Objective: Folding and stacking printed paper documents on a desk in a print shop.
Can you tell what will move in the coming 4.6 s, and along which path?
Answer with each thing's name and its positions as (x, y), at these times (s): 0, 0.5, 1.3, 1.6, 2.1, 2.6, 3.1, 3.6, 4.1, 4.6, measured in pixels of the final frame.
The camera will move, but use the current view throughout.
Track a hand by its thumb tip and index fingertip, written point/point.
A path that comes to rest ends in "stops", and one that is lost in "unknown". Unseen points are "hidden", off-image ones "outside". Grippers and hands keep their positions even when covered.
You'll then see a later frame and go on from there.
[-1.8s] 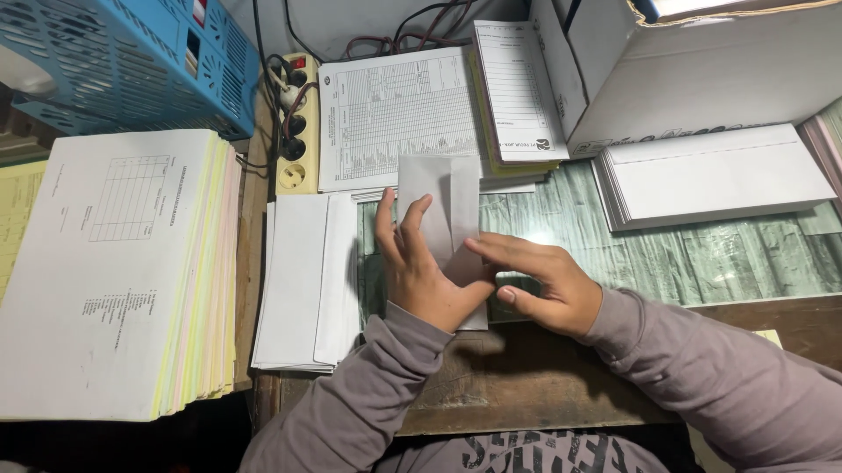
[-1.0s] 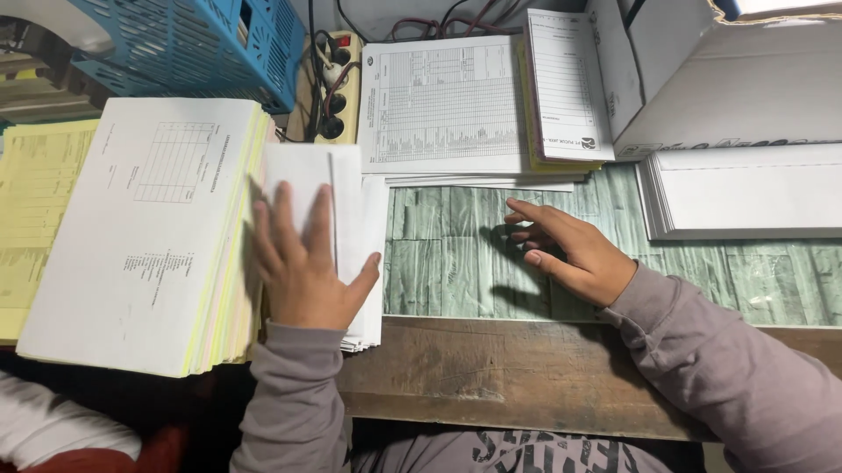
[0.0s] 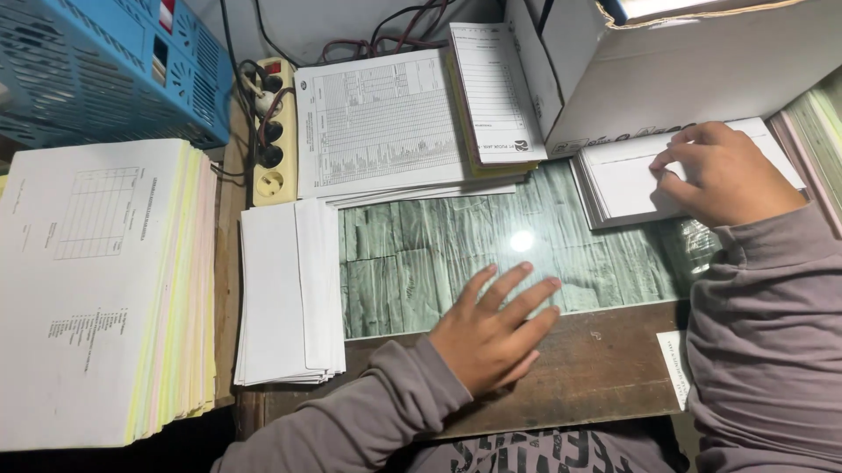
white envelope with patterned flap: (684, 171) (684, 172) (491, 219) (453, 238) (442, 266) (459, 249) (423, 244) (407, 237) (450, 287) (453, 282)
folded printed slip: hidden hidden hidden hidden hidden hidden (505, 230) (546, 186) (533, 84) (458, 110)
left hand: (536, 354)/(550, 310) (539, 339)/(545, 289) (515, 320)/(448, 222) (506, 287)/(418, 214) (493, 286)/(393, 202) (505, 293)/(399, 201) (489, 275)/(388, 203) (460, 258)/(379, 193) (478, 294)/(450, 238) (478, 293)/(450, 239)
right hand: (664, 175)/(656, 173) (672, 177)/(659, 140) (585, 242)/(588, 199) (521, 280)/(514, 244) (522, 297)/(504, 294) (507, 271)/(500, 256) (533, 240)/(535, 248) (574, 198)/(594, 197) (570, 126)/(543, 77) (485, 116)/(474, 88)

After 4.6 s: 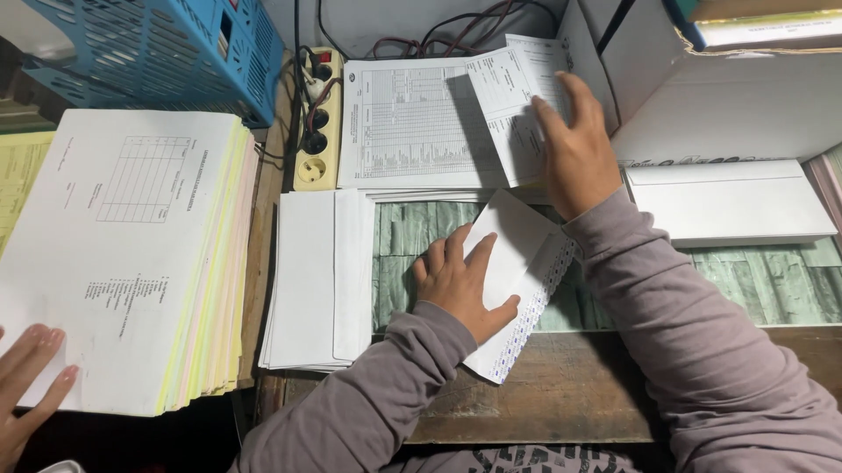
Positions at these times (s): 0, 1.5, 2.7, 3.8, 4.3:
white envelope with patterned flap: (509, 282) (508, 286) (522, 264) (475, 254) (475, 264)
folded printed slip: (517, 116) (539, 102) (549, 110) stops
left hand: (516, 299)/(491, 242) (513, 303)/(492, 240) (510, 272)/(444, 193) (528, 278)/(451, 196) (506, 281)/(444, 194)
right hand: (546, 125)/(539, 96) (551, 139)/(545, 98) (597, 133)/(590, 119) (536, 222)/(519, 248) (509, 261)/(493, 246)

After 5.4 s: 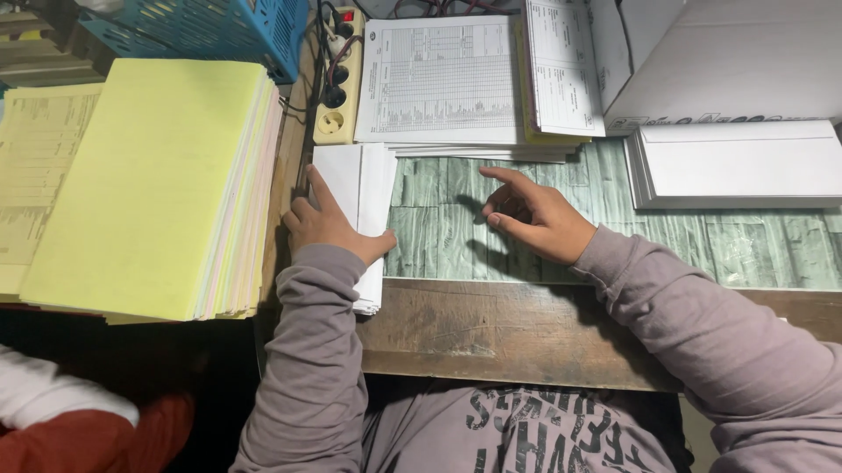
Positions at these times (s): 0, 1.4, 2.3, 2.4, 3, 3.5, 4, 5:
stack of white envelopes: (345, 231) (324, 208) (524, 213) (529, 205) (533, 209) (535, 213) (533, 215) (544, 211)
left hand: (391, 236)/(306, 171) (337, 205)/(322, 158) (421, 288)/(464, 196) (462, 236)/(453, 189) (529, 242)/(536, 160) (500, 243)/(516, 187) (441, 232)/(453, 208) (409, 205)/(326, 156)
right hand: (492, 218)/(480, 171) (496, 211)/(483, 179) (586, 210)/(595, 186) (594, 214)/(608, 185) (586, 230)/(599, 188) (558, 234)/(549, 176) (610, 225)/(605, 198) (599, 204)/(610, 179)

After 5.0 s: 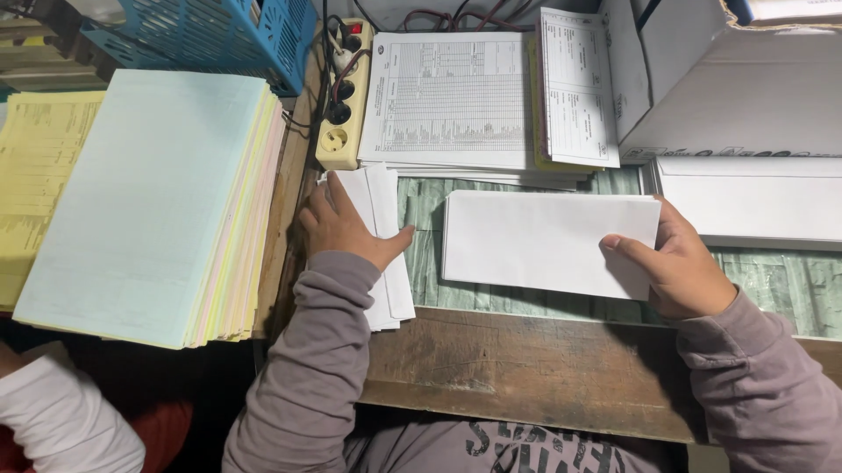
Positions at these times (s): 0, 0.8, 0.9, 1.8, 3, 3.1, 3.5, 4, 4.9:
stack of white envelopes: (362, 247) (352, 250) (351, 252) (347, 254) (346, 252) (347, 252) (346, 253) (347, 259) (349, 268)
left hand: (411, 228)/(328, 175) (395, 230)/(328, 169) (396, 227)/(328, 169) (388, 226)/(346, 197) (385, 203)/(379, 170) (385, 201)/(375, 175) (394, 203)/(380, 180) (400, 203)/(375, 182) (409, 211)/(372, 187)

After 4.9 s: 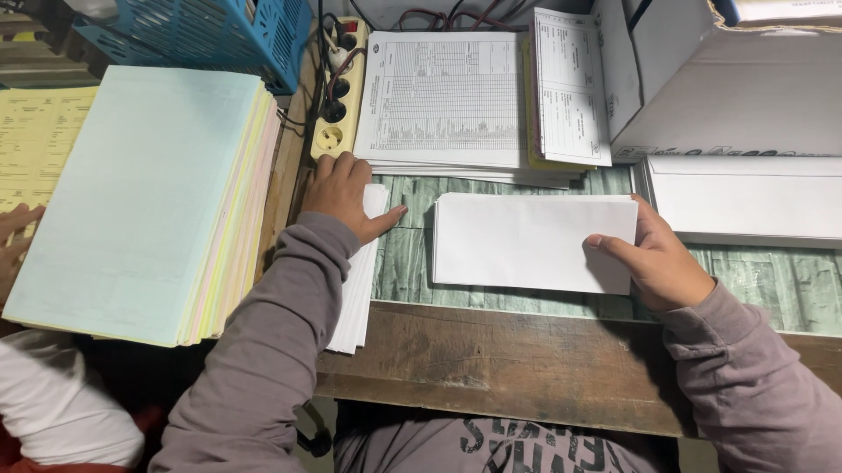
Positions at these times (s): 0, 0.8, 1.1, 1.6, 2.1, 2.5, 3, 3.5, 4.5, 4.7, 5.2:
stack of white envelopes: (534, 243) (534, 242) (535, 242) (533, 242) (537, 230) (538, 223) (544, 220) (572, 180) (669, 197) (677, 258) (547, 243)
stack of white envelopes: (342, 265) (344, 267) (343, 267) (333, 285) (453, 277) (498, 303) (510, 254) (504, 221) (476, 225) (475, 223) (462, 194)
left hand: (402, 209)/(365, 185) (404, 213)/(367, 183) (398, 208)/(367, 181) (338, 214)/(346, 205) (384, 206)/(399, 185) (423, 220)/(440, 196) (430, 208)/(433, 187) (410, 187)/(407, 174) (413, 193)/(413, 175) (411, 192)/(411, 176) (403, 188)/(397, 181)
right hand: (592, 238)/(601, 213) (591, 238)/(600, 217) (592, 239)/(601, 218) (590, 238)/(601, 219) (594, 236)/(599, 210) (593, 237)/(599, 208) (593, 235)/(599, 205) (634, 223)/(663, 184) (762, 214)/(749, 159) (704, 221)/(689, 175) (617, 230)/(624, 210)

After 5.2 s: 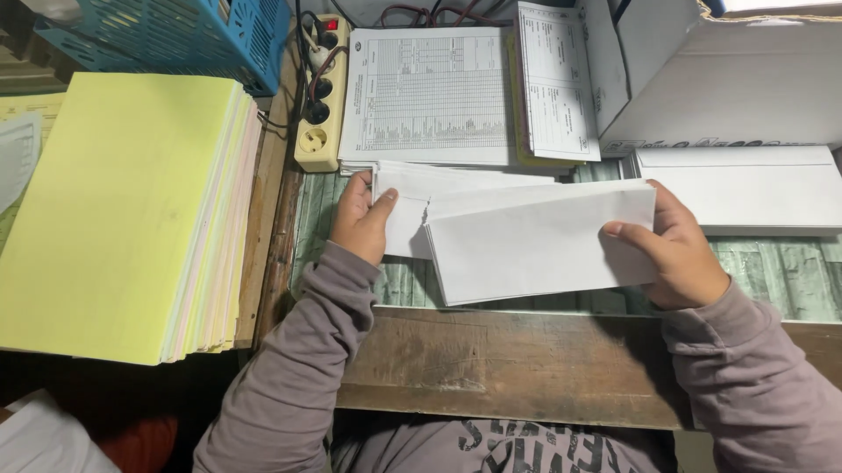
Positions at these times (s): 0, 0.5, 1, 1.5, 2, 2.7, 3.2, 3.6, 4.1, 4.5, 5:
stack of white envelopes: (542, 242) (590, 224) (529, 229) (503, 234) (523, 228) (514, 224) (507, 220) (510, 227) (518, 231) (514, 221) (514, 221)
stack of white envelopes: (454, 194) (371, 226) (471, 249) (482, 250) (516, 248) (513, 238) (506, 236) (510, 241) (518, 244) (513, 238) (512, 235)
left hand: (393, 191)/(387, 184) (327, 251)/(301, 230) (512, 342)/(501, 337) (521, 349)/(529, 301) (456, 262)/(423, 171) (449, 237)/(419, 198) (473, 256)/(465, 191) (461, 247)/(463, 195) (460, 238)/(431, 190) (461, 240)/(426, 184) (453, 227)/(432, 196)
right hand: (611, 227)/(618, 206) (664, 249)/(716, 217) (565, 310)/(589, 293) (547, 309)/(548, 251) (582, 249)/(583, 220) (572, 241)/(604, 209) (555, 257)/(560, 198) (568, 251)/(573, 197) (578, 246)/(608, 172) (586, 231)/(611, 186) (578, 236)/(601, 211)

